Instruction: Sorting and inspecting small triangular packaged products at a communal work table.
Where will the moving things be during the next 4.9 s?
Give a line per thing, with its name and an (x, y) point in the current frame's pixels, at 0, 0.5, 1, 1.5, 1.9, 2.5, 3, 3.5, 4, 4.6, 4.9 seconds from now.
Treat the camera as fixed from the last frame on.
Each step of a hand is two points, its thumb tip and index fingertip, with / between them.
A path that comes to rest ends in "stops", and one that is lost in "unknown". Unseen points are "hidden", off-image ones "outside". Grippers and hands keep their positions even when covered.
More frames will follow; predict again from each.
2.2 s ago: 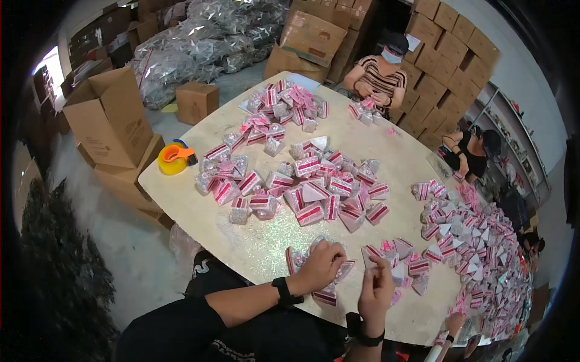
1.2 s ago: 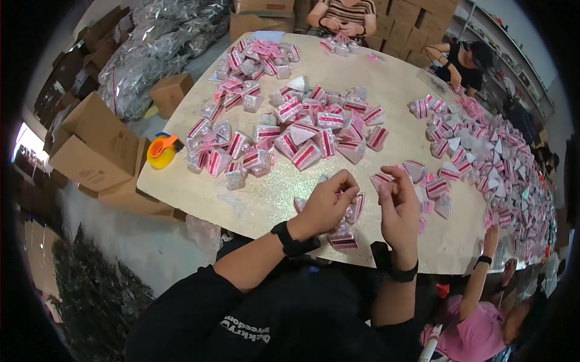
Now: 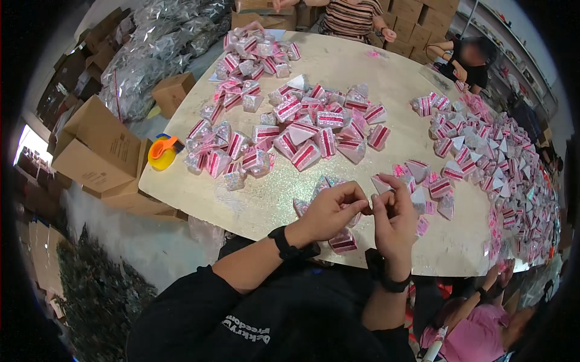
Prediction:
tied bunch of cake-slice ornaments: (330, 215) (326, 215) (326, 216) (329, 215) (335, 217) (339, 214) (339, 217) (338, 218) (340, 218) (340, 223) (342, 224)
left hand: (365, 204)/(363, 204) (366, 203)/(363, 204) (357, 202)/(356, 200) (359, 204)/(358, 201) (347, 197)/(345, 205) (359, 221)/(358, 221) (348, 207)/(350, 220) (349, 215)/(344, 226) (355, 218)/(349, 228) (353, 218)/(351, 224) (350, 216)/(348, 220)
right hand: (377, 199)/(382, 179) (389, 194)/(392, 179) (366, 202)/(367, 195) (378, 192)/(377, 190) (415, 185)/(411, 186) (368, 203)/(368, 203) (355, 217)/(360, 205) (351, 226)/(357, 220) (365, 214)/(369, 217) (358, 214)/(357, 210) (361, 213)/(362, 214)

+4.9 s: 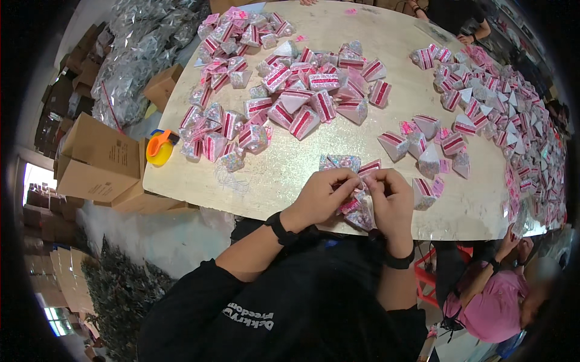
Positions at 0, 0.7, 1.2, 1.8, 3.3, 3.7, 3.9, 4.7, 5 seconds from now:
tied bunch of cake-slice ornaments: (350, 192) (349, 195) (350, 215) (205, 56) (219, 75) stops
bunch of pink and white cake-slice ornaments: (205, 132) (205, 132) (205, 132) (205, 132) (203, 127) (195, 113) (198, 120) stops
sprinkled cake-slice ornament with pink tag: (233, 157) (233, 157) (233, 157) (233, 157) (233, 157) (233, 157) (233, 157) (248, 153) (253, 155)
left hand: (357, 182)/(356, 187) (359, 183)/(363, 181) (368, 180)/(368, 186) outside (194, 122)/(195, 111) (177, 108)/(179, 100) (189, 111)/(183, 98) (245, 160)/(240, 133) (260, 147)/(232, 113)
right hand: (369, 178)/(370, 179) (430, 172)/(422, 173) (405, 171)/(396, 179) (374, 238)/(374, 237) (379, 286)/(423, 240) (405, 301)/(415, 289) (405, 304)/(406, 299) (411, 279)/(423, 268) (417, 218)/(449, 205)

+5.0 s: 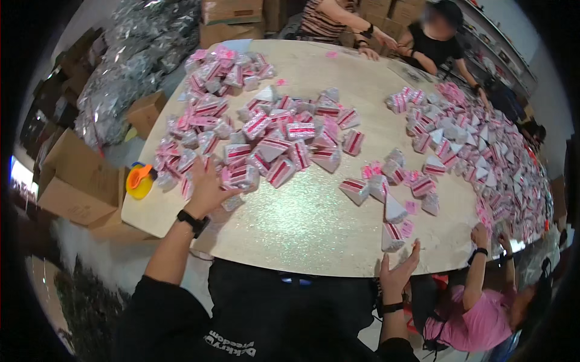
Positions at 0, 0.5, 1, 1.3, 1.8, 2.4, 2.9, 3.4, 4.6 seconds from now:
sprinkled cake-slice ornament with pink tag: (230, 200) (251, 178) (237, 200) stops
pink and white cake-slice ornament: (391, 237) (388, 236) (391, 236) (386, 236) (397, 241) (392, 237) (387, 237) (386, 237) (370, 231)
left hand: (237, 192)/(212, 157) (261, 186)/(234, 158) unknown
right hand: (388, 257)/(418, 243) (380, 245)/(410, 233) (379, 249)/(409, 236) (388, 263)/(418, 249) (381, 255)/(411, 244) (378, 252)/(409, 241) (377, 250)/(407, 240) (377, 252)/(407, 240) (372, 249)/(403, 234)

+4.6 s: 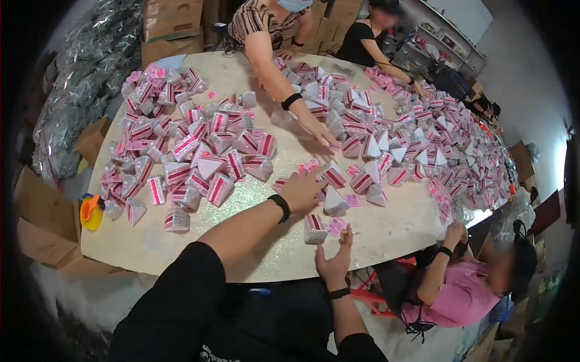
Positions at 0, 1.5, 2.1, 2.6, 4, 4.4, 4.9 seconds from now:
glittery cake-slice ornament with pink tag: hidden (389, 202) (389, 202) (389, 202) (389, 202) (385, 216) (336, 229)
white-topped cake-slice ornament: hidden hidden (372, 176) (372, 176) hidden (384, 191) (330, 197)
left hand: (319, 198)/(326, 182) (366, 189)/(367, 166) (328, 167)/(317, 158) (329, 186)/(323, 180) (371, 198)/(376, 191) (344, 209)/(349, 204) (292, 224)/(294, 218)
right hand: (321, 247)/(350, 226) (332, 249)/(361, 236) (329, 249)/(358, 236) (328, 249)/(354, 236) (325, 247)/(352, 235) (325, 249)/(351, 237) (332, 245)/(361, 237)

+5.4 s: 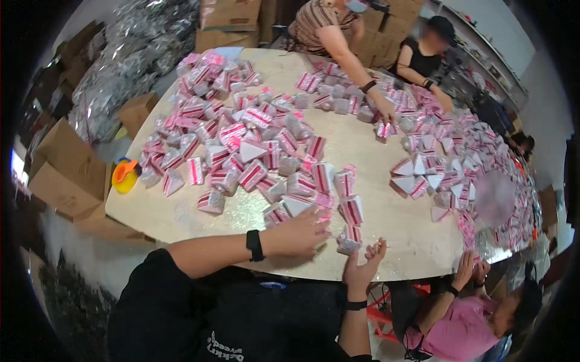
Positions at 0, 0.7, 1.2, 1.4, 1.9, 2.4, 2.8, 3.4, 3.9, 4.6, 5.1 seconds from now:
sprinkled cake-slice ornament with pink tag: (211, 203) (211, 203) (211, 212) (200, 226) (270, 290) (286, 298) (295, 289) (292, 286) (274, 262) (239, 263) hidden
left hand: (314, 246)/(323, 233) (192, 205)/(190, 193) (211, 222)/(202, 200) (208, 238)/(193, 216) (270, 304)/(262, 275) (283, 313)/(290, 287) (290, 310)/(301, 280) (308, 269)/(322, 252) (268, 239)/(278, 251) (232, 244)/(246, 257) (234, 249)/(243, 261)
right hand: (355, 251)/(383, 240) (246, 295)/(237, 288) (231, 289)/(231, 284) (230, 295)/(230, 289) (276, 234)/(270, 223) (297, 250)/(301, 223) (318, 259)/(335, 230) (310, 268)/(332, 242) (340, 353)/(304, 324) (326, 237)/(327, 209) (330, 231)/(326, 213)

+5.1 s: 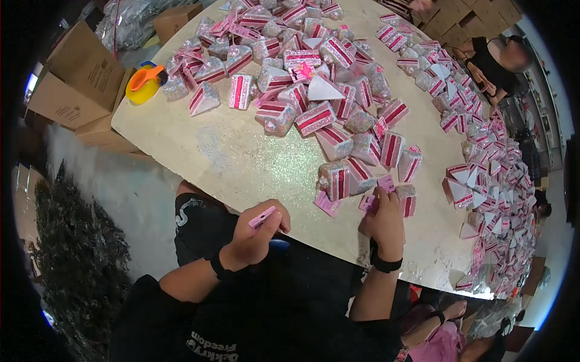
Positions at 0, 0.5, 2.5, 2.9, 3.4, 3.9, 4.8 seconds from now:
sprinkled cake-slice ornament with pink tag: hidden hidden (285, 260) (275, 260) (285, 249) (298, 248) hidden
glittery cake-slice ornament with pink tag: (405, 200) (396, 209) hidden hidden (306, 260) hidden hidden
left hand: (278, 212)/(283, 227) (315, 223)/(313, 232) (292, 223)/(308, 204) (242, 199)/(286, 192) (286, 181)/(313, 200) (335, 193)/(342, 213) (335, 196)/(345, 219)
right hand: (375, 211)/(379, 189) (376, 224)/(379, 220) (269, 234)/(307, 191) (258, 234)/(269, 194) (295, 236)/(306, 199) (324, 243)/(347, 217) (315, 238)/(335, 208)

